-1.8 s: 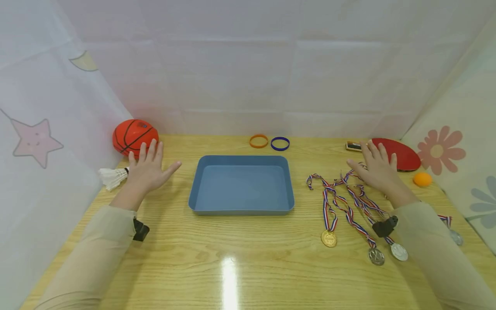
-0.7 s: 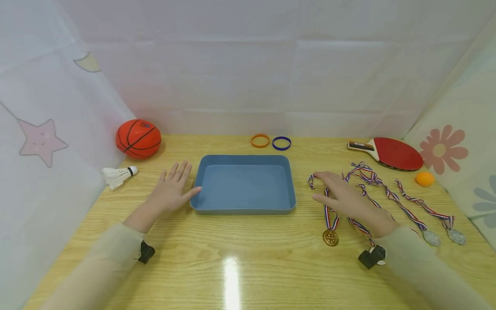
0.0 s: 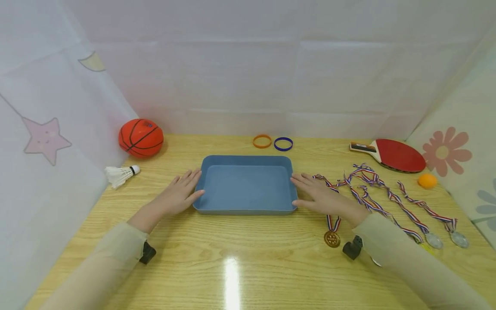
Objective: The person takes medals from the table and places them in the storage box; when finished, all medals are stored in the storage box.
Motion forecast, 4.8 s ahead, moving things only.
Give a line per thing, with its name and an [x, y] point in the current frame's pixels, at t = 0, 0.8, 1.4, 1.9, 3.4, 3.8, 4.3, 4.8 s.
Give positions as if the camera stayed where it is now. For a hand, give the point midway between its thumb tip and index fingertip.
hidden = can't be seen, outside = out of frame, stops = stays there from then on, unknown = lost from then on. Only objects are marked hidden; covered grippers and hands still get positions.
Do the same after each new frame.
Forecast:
blue storage tray: [246, 184] [247, 199] stops
bronze medal with striped ribbon: [332, 239] [332, 239] [332, 239] [332, 239] [330, 217] [341, 186] [351, 150] [364, 132]
silver medal with striped ribbon: [379, 257] [379, 257] [379, 257] [379, 257] [379, 257] [379, 257] [376, 253] [364, 237]
right hand: [286, 190] [290, 209] [293, 213] [320, 220] [323, 215] [334, 180] [346, 147] [357, 125]

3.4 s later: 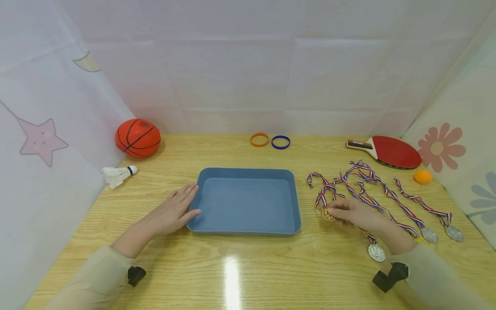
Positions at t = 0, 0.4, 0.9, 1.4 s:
bronze medal with striped ribbon: [328, 214] [338, 183] [347, 147] [359, 129]
silver medal with striped ribbon: [377, 252] [377, 252] [373, 248] [360, 233]
right hand: [320, 212] [331, 177] [342, 144] [353, 122]

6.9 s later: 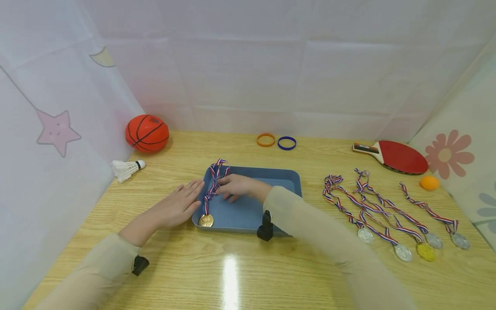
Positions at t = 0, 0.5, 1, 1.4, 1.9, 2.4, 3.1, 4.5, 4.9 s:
silver medal with striped ribbon: [366, 235] [366, 235] [366, 235] [366, 235] [366, 235] [366, 235] [366, 234] [358, 198] [356, 173]
right hand: [210, 187] [210, 189] [211, 194] [219, 187] [276, 180] [345, 210] [354, 232] [353, 189] [350, 163]

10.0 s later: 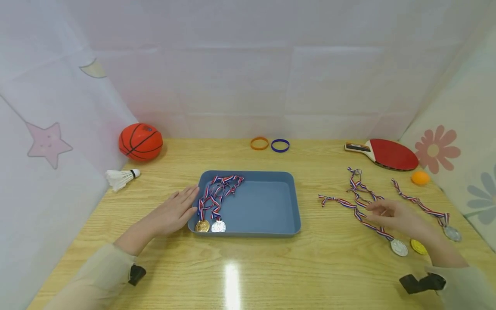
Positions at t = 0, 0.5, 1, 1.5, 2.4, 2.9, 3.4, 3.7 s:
silver medal with striped ribbon: [399, 248] [399, 248] [398, 248] [397, 245] [398, 231] [385, 195] [363, 168] [338, 162]
right hand: [360, 214] [383, 238] [386, 244] [385, 242] [386, 220] [377, 187] [354, 157] [331, 151]

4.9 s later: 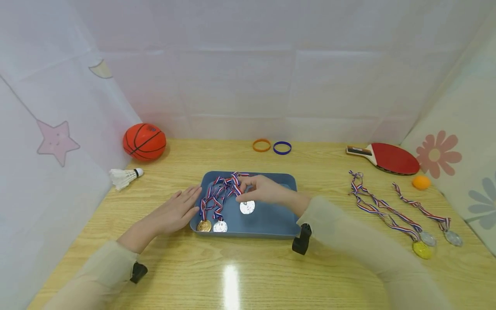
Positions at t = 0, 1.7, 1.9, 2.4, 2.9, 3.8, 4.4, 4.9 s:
silver medal with striped ribbon: [247, 206] [236, 227] stops
gold medal with striped ribbon: [423, 250] [423, 250] [423, 250] [423, 250] [423, 250] [423, 250] [421, 253] [415, 243]
right hand: [234, 199] [228, 223] [230, 221] [255, 203] [317, 199] [407, 238] [409, 244] [411, 234]

